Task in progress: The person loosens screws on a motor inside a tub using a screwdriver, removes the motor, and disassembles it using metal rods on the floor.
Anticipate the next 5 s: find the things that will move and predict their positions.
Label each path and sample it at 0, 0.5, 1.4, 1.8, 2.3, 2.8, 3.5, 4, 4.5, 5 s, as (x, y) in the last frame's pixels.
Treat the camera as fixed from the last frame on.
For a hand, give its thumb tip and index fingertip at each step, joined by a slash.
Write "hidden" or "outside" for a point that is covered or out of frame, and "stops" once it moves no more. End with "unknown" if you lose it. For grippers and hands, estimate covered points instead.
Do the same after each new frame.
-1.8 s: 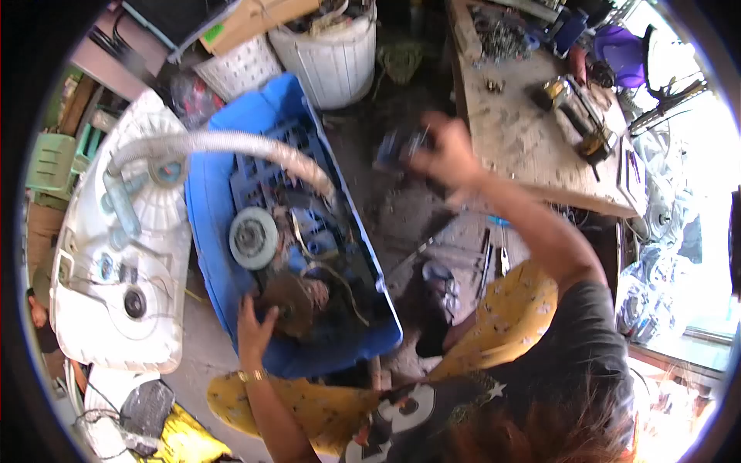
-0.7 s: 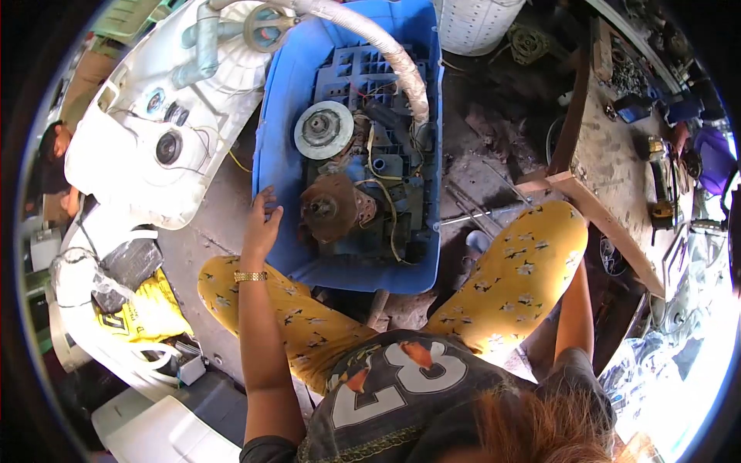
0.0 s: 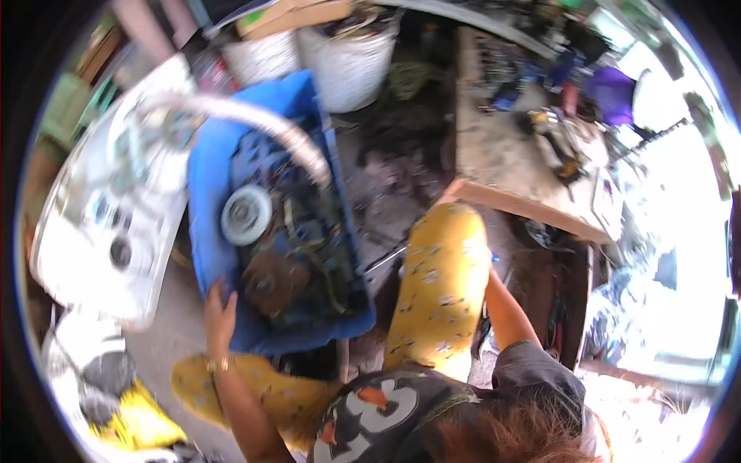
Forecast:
long blue-handled screwdriver: (494, 257) (494, 257) (496, 244) (497, 239) (216, 416) (222, 336) (204, 341) (197, 334) stops
left hand: (231, 294)/(221, 277) (231, 310)/(219, 291) (218, 321)/(208, 304) (210, 307)/(202, 290) (223, 312)/(211, 292) (238, 333)/(234, 319) (220, 339)/(213, 338) (220, 315)/(204, 297) (211, 334)/(204, 319) (211, 336)/(199, 313)
right hand: (457, 244)/(457, 248) (521, 195)/(524, 185) (474, 256)/(479, 244) (513, 237)/(522, 234) (324, 411)/(260, 337) (177, 347)/(187, 346) (164, 355)/(177, 354) (137, 357)/(155, 357) (137, 361)/(161, 361) (127, 336)/(159, 348)

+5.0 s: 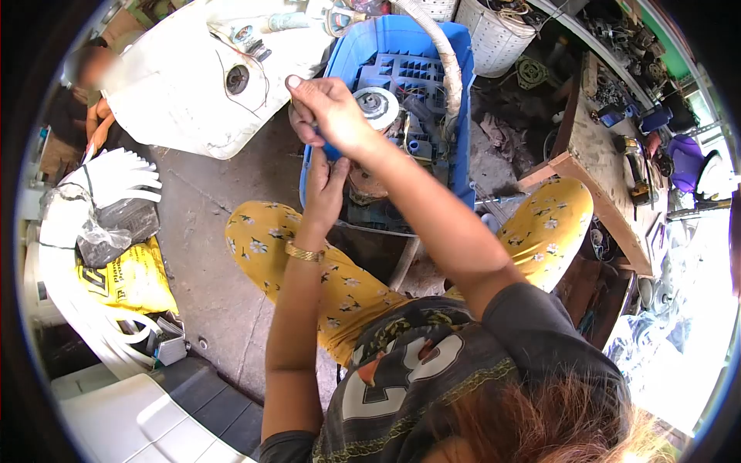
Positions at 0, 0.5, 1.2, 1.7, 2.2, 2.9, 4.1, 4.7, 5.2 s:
long blue-handled screwdriver: (330, 149) hidden hidden (329, 129) (323, 140) (341, 139) (328, 120) (319, 119) (304, 131)
left hand: (343, 158)/(337, 136) (350, 145)/(338, 137) (373, 159)/(356, 141) (344, 150)/(343, 137) (310, 147)/(325, 141) (343, 157)/(342, 143) (342, 165)/(344, 165) (345, 164)/(338, 167) (339, 164)/(334, 162)
right hand: (293, 79)/(309, 119) (310, 106)/(319, 113) (335, 105)/(337, 122) (297, 124)/(321, 120) (276, 103)/(286, 112) (325, 116)/(324, 112) (301, 115)/(313, 98) (294, 111)/(308, 102) (274, 141)/(289, 116)

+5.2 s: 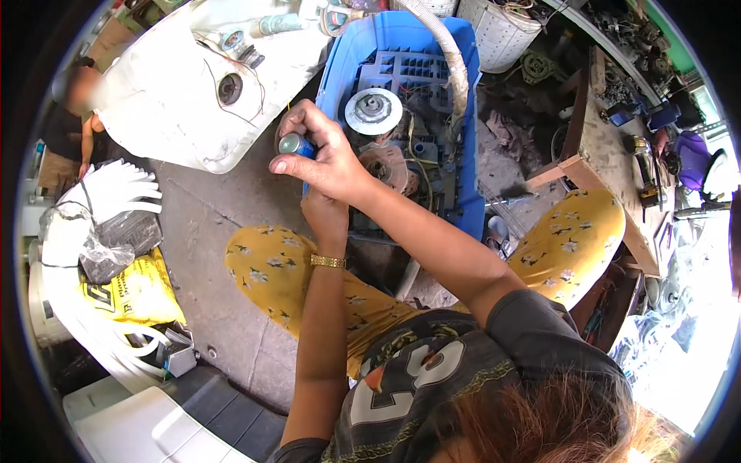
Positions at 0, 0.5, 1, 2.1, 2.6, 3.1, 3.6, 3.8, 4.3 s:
long blue-handled screwdriver: (303, 149) (322, 157) (342, 153) (309, 154) (296, 163) (294, 143) (339, 87) (364, 63) (357, 70)
left hand: (343, 179)/(337, 176) (367, 195)/(354, 180) (367, 213)/(357, 202) (360, 183)/(348, 173) (368, 188)/(359, 175) (373, 195)/(367, 182) (363, 209)/(358, 202) (360, 204)/(357, 202) (361, 204)/(359, 208)
right hand: (270, 172)/(284, 140) (299, 174)/(309, 137) (345, 131)/(324, 127) (284, 160)/(289, 138) (275, 157)/(276, 152) (263, 146)/(276, 132) (337, 20)/(343, 22) (372, 9)/(381, 17) (356, 39)/(365, 44)

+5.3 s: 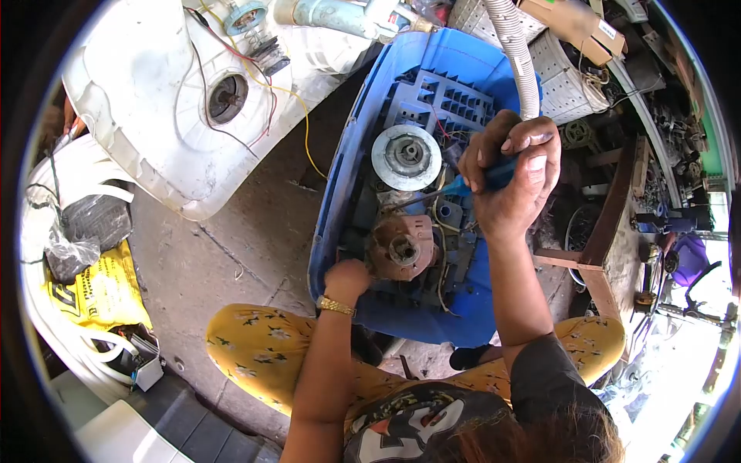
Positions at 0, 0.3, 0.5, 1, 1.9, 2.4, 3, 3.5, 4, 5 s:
long blue-handled screwdriver: (459, 186) (464, 199) (450, 202) (431, 207) (402, 215) (414, 208) (430, 191) (443, 184) (421, 158) (377, 113)
left hand: (365, 273)/(356, 273) (340, 211)/(347, 225) (272, 180)/(287, 189) (330, 168)/(326, 173) (441, 152)/(421, 120) (438, 184)/(429, 143) (450, 181)/(442, 143) (459, 166)/(448, 143) (439, 150)/(442, 139) (376, 124)/(381, 109)
right hand: (542, 158)/(511, 144) (510, 167)/(504, 153) (471, 140)/(460, 159) (504, 109)/(460, 138) (340, 90)/(377, 100) (415, 181)/(409, 195) (448, 122)/(423, 176) (469, 60)/(451, 121) (464, 71)/(453, 106) (362, 95)/(414, 87)

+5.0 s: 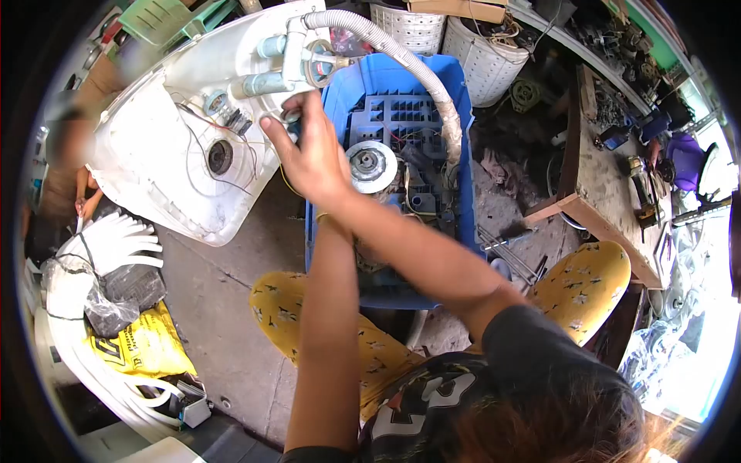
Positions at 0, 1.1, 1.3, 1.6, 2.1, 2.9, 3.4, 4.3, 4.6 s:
long blue-handled screwdriver: (295, 132) (318, 163) (314, 160) (316, 130) (319, 144) (336, 155) (325, 137) (323, 117) (319, 153)
left hand: (311, 142)/(309, 131) (326, 173)/(330, 171) (353, 203)/(355, 200) (356, 213)/(360, 205) (359, 208)/(364, 198) (361, 205)/(366, 194) (326, 155)/(329, 151) (346, 148)/(333, 138) (352, 161)/(338, 139)
right hand: (266, 123)/(291, 109) (302, 125)/(285, 144) (289, 129)/(293, 127) (316, 98)/(304, 115) (296, 117)/(299, 114) (328, 112)/(300, 126) (313, 83)/(289, 122) (259, 128)/(279, 105) (276, 129)/(285, 119)

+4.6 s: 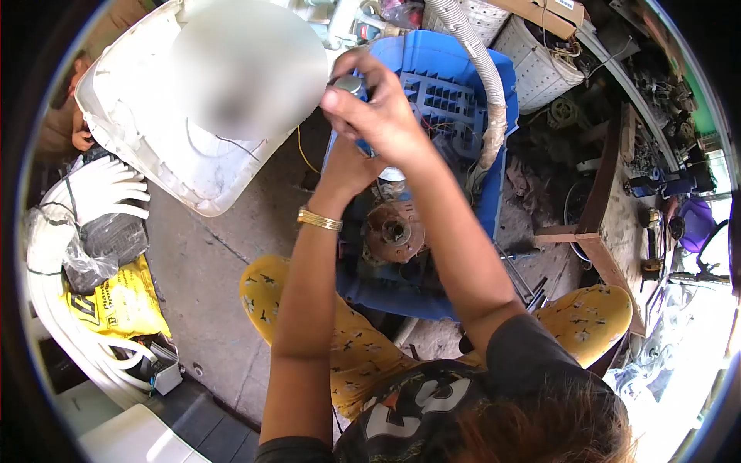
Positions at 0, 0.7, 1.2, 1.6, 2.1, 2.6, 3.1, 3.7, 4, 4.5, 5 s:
long blue-handled screwdriver: (362, 137) (384, 136) (368, 124) (359, 146) (381, 198) (585, 219) (586, 283) (557, 266) (560, 267) (561, 260) (557, 257)
left hand: (393, 151)/(381, 120) (380, 194)/(388, 189) (385, 186)/(391, 183) (377, 192)/(382, 189) (380, 193)/(385, 192) (382, 191)/(385, 191) (380, 193)/(383, 193) (377, 192)/(383, 191) (378, 193)/(382, 193) (379, 193)/(386, 192) (381, 192)/(377, 191)
right hand: (324, 98)/(334, 87) (348, 102)/(359, 84) (313, 132)/(355, 98) (315, 155)/(335, 125) (359, 203)/(358, 174) (642, 187)/(589, 152) (616, 292)/(589, 256) (580, 272)/(555, 248) (582, 273)/(559, 250) (584, 270)/(549, 236) (556, 256)/(547, 231)

